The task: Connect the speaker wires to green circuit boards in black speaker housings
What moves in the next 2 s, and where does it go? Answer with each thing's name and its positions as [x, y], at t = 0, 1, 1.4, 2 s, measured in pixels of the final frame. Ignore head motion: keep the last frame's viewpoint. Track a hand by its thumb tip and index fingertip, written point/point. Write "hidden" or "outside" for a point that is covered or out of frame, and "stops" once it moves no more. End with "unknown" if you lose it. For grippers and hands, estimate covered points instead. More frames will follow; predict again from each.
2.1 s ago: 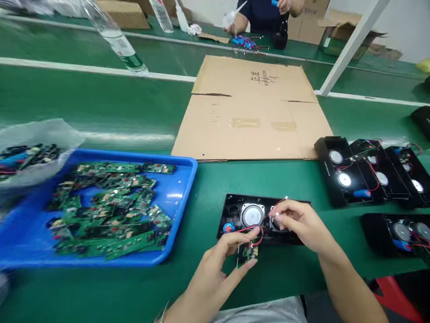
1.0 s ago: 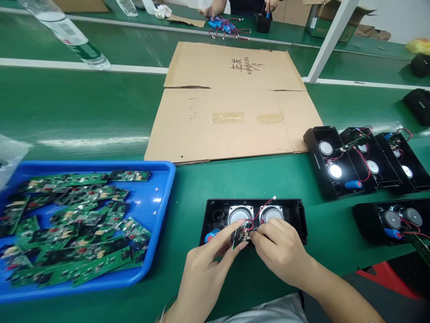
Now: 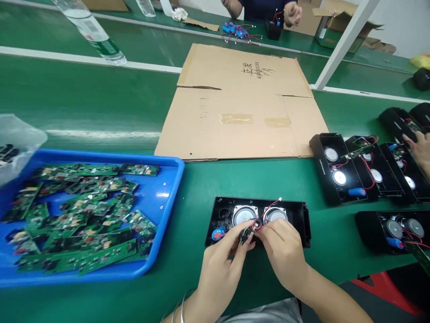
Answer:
small green circuit board: [247, 234] [239, 229] stops
left hand: [247, 238]/[254, 224] [241, 235]/[246, 225] [242, 237]/[246, 229] [242, 240]/[249, 231]

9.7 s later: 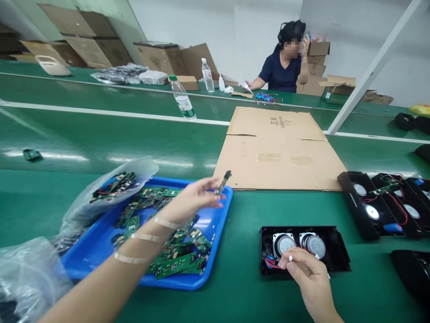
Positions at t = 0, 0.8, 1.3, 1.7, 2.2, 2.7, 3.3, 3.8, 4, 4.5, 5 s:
small green circuit board: [224, 182] [255, 265] [244, 265] [253, 270] [260, 272] [262, 278] [265, 280] [267, 284] [267, 293] [290, 276] [285, 259]
left hand: [221, 196]/[221, 180] [253, 279]/[259, 258] [247, 283]/[249, 264] [257, 287]/[261, 268] [265, 288]/[267, 265] [264, 291]/[269, 275] [265, 293]/[271, 278] [272, 298]/[276, 288] [271, 305]/[269, 282] [296, 284]/[292, 270] [288, 265]/[288, 251]
right hand: [286, 263]/[281, 260] [268, 273]/[264, 277] [290, 273]/[284, 274] [286, 276]/[277, 275] [272, 274]/[262, 270] [268, 272]/[262, 272] [272, 274]/[267, 276] [273, 279]/[273, 283] [287, 297]/[279, 279] [327, 270]/[319, 273] [307, 259]/[298, 261]

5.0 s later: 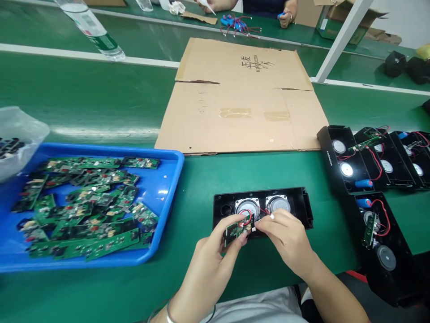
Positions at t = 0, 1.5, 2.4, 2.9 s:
left hand: [242, 235]/[245, 220] [248, 231]/[258, 220] [249, 225]/[247, 212] [250, 227]/[253, 214]

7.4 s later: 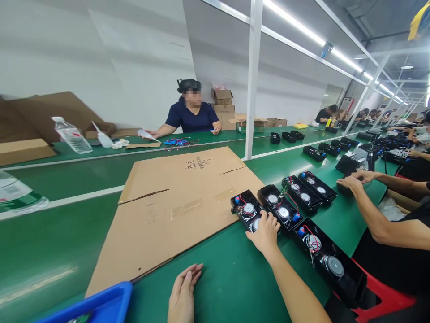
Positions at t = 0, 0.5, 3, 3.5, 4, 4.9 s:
left hand: [187, 272]/[193, 270] [128, 296]/[157, 280] unknown
right hand: [248, 233]/[261, 214] [242, 240]/[245, 229] outside/[224, 313] [222, 321]/[223, 310] [234, 301]/[230, 302] unknown

